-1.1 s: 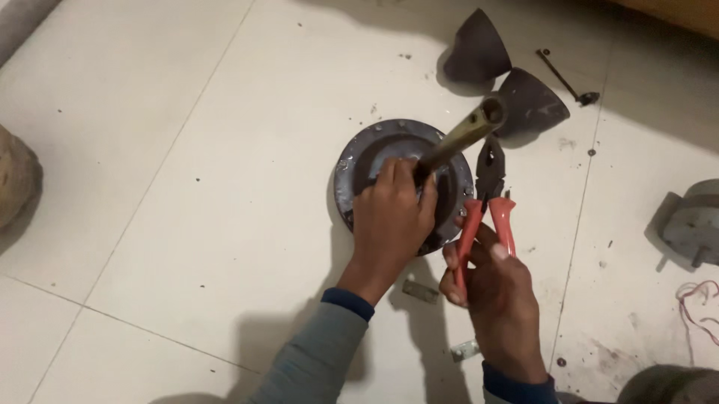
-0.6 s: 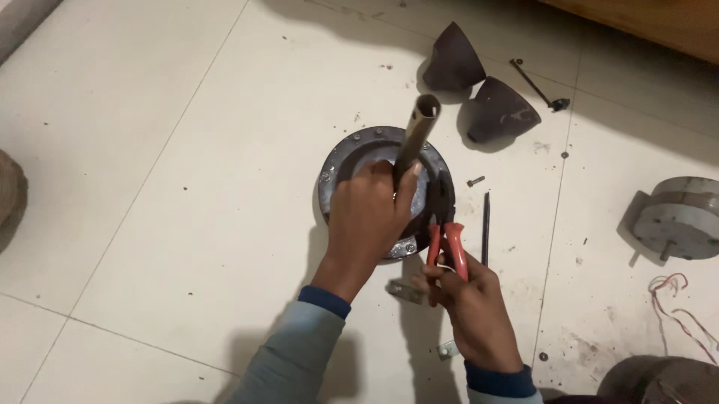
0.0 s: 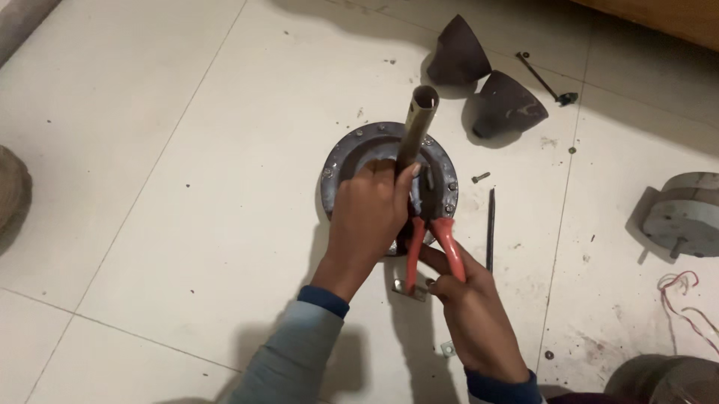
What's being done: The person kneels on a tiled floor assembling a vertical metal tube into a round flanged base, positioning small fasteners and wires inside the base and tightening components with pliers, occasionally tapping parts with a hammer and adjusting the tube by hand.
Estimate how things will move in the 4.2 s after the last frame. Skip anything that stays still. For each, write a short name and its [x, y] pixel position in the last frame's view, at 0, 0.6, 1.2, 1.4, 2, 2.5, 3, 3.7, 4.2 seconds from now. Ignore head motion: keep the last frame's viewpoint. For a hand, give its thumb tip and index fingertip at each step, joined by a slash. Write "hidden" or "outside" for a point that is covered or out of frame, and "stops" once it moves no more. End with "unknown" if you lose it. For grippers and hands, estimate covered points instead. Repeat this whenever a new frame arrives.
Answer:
red-handled pliers: [430, 224] [428, 223] [432, 221] [430, 220] [426, 223] [425, 225] [488, 196] [483, 152] [492, 134]
metal tube: [415, 129] [414, 129] [412, 128] [413, 127] [411, 125] [410, 119] [431, 110] [442, 120] [454, 137]
left hand: [416, 167]/[395, 175] [412, 170]/[396, 174] [410, 170]/[392, 175] [411, 170]/[392, 176] [411, 167]/[390, 177] [411, 163]/[392, 175] [418, 158]/[404, 167] [419, 164]/[408, 171] [438, 176]/[414, 175]
right hand: [439, 288]/[431, 228] [430, 274]/[429, 228] [432, 274]/[434, 223] [426, 273]/[430, 220] [421, 285]/[435, 224] [418, 289]/[427, 215] [525, 249]/[495, 183] [562, 153]/[488, 159] [587, 98]/[521, 97]

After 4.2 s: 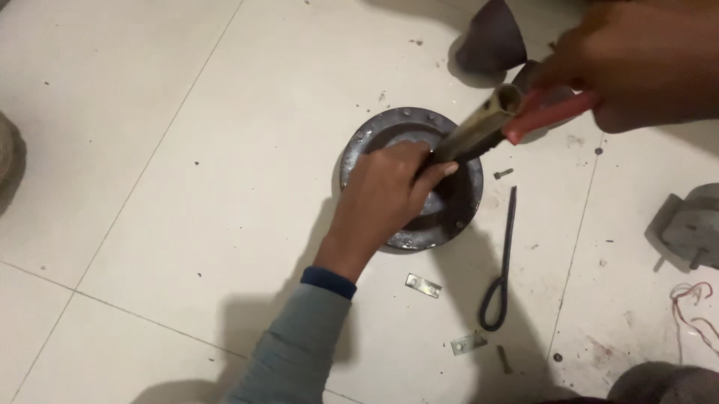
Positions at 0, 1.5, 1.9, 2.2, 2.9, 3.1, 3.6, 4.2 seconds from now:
red-handled pliers: [517, 126] [471, 256] stops
metal tube: [474, 127] [466, 108] [462, 117] [447, 127] [440, 139] [446, 138] [449, 134] [459, 120]
left hand: [454, 166]/[429, 163] [441, 156]/[418, 168] [446, 159]/[410, 174] [445, 153]/[412, 178] [438, 156]/[414, 165] [442, 160]/[417, 168] [445, 160]/[417, 170] [448, 158]/[419, 167]
right hand: [613, 96]/[544, 90] [443, 160]/[443, 150] [444, 165]/[441, 154] [441, 172]/[442, 151] [439, 164]/[439, 157] [438, 171]/[439, 165] [439, 174]/[440, 159] [445, 170]/[443, 157]

